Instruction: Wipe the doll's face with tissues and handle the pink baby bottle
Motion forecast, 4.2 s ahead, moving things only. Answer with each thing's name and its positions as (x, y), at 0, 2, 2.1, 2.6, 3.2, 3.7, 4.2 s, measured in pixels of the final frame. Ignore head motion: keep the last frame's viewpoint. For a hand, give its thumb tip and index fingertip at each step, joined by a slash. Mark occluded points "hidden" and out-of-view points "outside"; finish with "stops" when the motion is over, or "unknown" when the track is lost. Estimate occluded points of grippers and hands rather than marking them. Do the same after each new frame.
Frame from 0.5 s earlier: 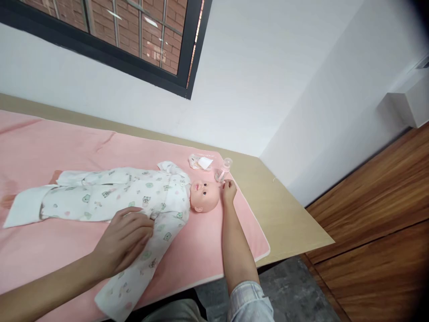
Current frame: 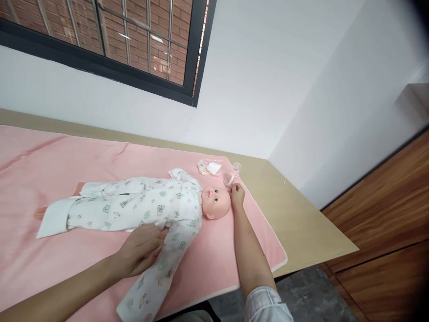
pink baby bottle: (230, 178) (230, 178) (230, 178) (230, 178) (230, 178) (228, 178) (227, 167)
clear bottle cap: (237, 167) (237, 167) (237, 167) (237, 167) (237, 167) (236, 167) (238, 158)
left hand: (156, 245)/(157, 255) (160, 247)/(162, 258) (159, 249)/(164, 258) (159, 249)/(161, 261) (176, 199)/(168, 209) (173, 182)/(164, 187) (175, 169)/(174, 170)
right hand: (234, 186)/(231, 186) (233, 185)/(231, 186) (234, 185)/(231, 186) (234, 186)/(232, 186) (239, 165)/(242, 158) (228, 173)/(241, 161) (229, 162)/(244, 151)

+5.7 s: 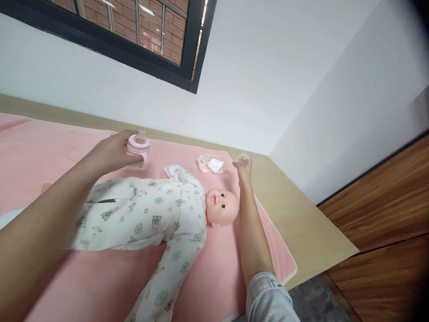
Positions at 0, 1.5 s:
pink baby bottle: (137, 148) (111, 161)
left hand: (144, 150)/(140, 138) (107, 154)/(85, 130)
right hand: (234, 161)/(242, 158) (238, 171)/(239, 171)

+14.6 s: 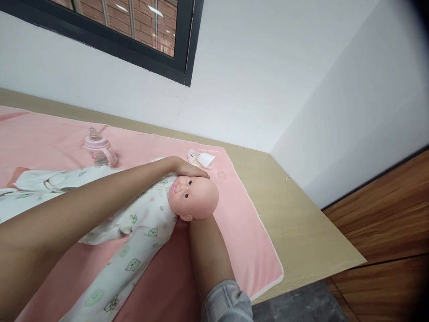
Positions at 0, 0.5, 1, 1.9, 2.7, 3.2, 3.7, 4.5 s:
white tissue: (206, 159) (206, 159) (206, 159) (212, 166) (182, 169) (169, 164) (174, 197) (173, 198)
baby doll in white pajamas: (129, 217) hidden hidden (124, 209) stops

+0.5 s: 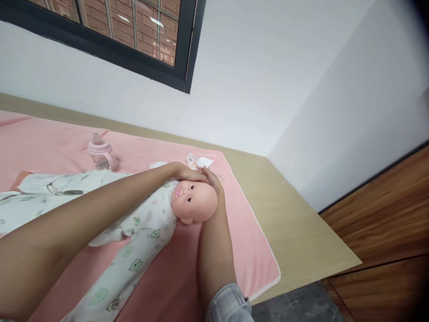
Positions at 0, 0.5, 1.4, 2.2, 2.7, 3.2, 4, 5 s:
white tissue: (204, 163) (204, 163) (210, 170) (183, 172) (170, 167) (174, 199) (173, 200) (180, 191)

